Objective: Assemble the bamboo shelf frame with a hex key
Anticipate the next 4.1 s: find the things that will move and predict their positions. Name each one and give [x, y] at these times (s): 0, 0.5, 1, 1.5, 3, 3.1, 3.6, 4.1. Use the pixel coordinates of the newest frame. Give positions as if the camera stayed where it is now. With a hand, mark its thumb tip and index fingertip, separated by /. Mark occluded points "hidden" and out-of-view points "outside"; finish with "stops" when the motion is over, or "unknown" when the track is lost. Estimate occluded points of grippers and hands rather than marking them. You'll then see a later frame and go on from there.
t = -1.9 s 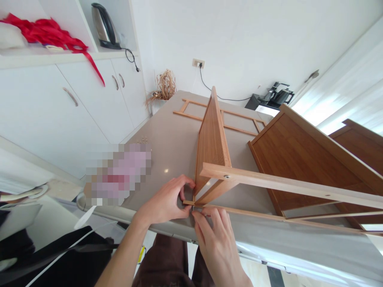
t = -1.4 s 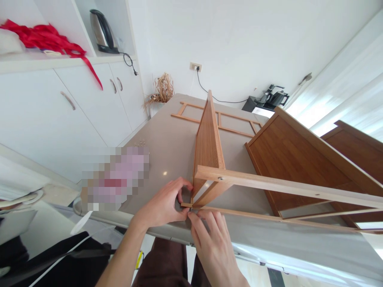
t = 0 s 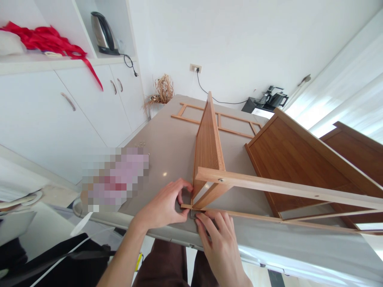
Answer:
right hand: [203, 220]/[197, 217] [205, 223]/[197, 221] [204, 222]/[197, 219] [205, 223]/[196, 219] [202, 221]/[195, 220] [201, 221]/[194, 220] [200, 225]/[192, 218] [200, 227]/[190, 218]

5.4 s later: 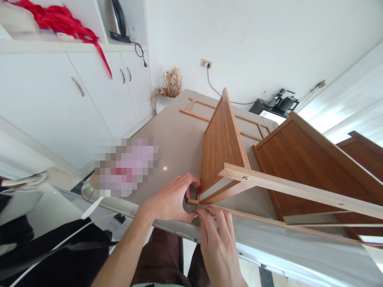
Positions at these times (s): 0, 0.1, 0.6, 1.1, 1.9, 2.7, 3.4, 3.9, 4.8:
left hand: [192, 213]/[199, 190] [192, 213]/[199, 190] [192, 213]/[198, 190] [192, 212]/[198, 190] [190, 204]/[198, 191] stops

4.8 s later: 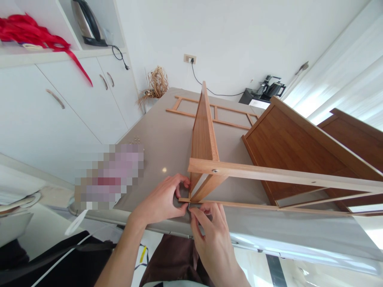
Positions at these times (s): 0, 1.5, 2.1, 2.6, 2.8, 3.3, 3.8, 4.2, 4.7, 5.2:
right hand: [200, 215]/[190, 212] [198, 212]/[191, 213] [199, 216]/[189, 211] [202, 216]/[190, 212] [202, 217]/[189, 212] [202, 216]/[191, 210] [205, 221]/[190, 210] [202, 216]/[189, 210] [199, 215]/[191, 212] [198, 215]/[190, 212]

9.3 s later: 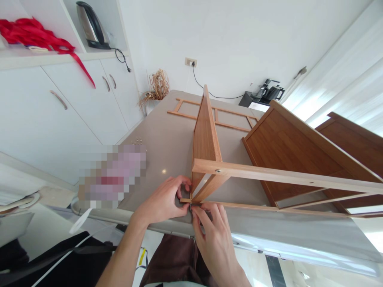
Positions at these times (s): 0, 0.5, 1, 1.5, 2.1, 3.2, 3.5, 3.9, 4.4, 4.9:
left hand: [184, 205]/[189, 190] [183, 205]/[189, 189] [183, 205]/[190, 190] [183, 205]/[189, 190] [184, 206]/[188, 193] [185, 205]/[185, 202] stops
right hand: [200, 215]/[193, 211] [200, 216]/[192, 214] [200, 216]/[191, 212] [201, 214]/[193, 213] [202, 214]/[194, 214] [201, 217]/[193, 214] [201, 217]/[192, 215] [200, 218]/[190, 217] [199, 220]/[189, 219] [201, 219]/[191, 214]

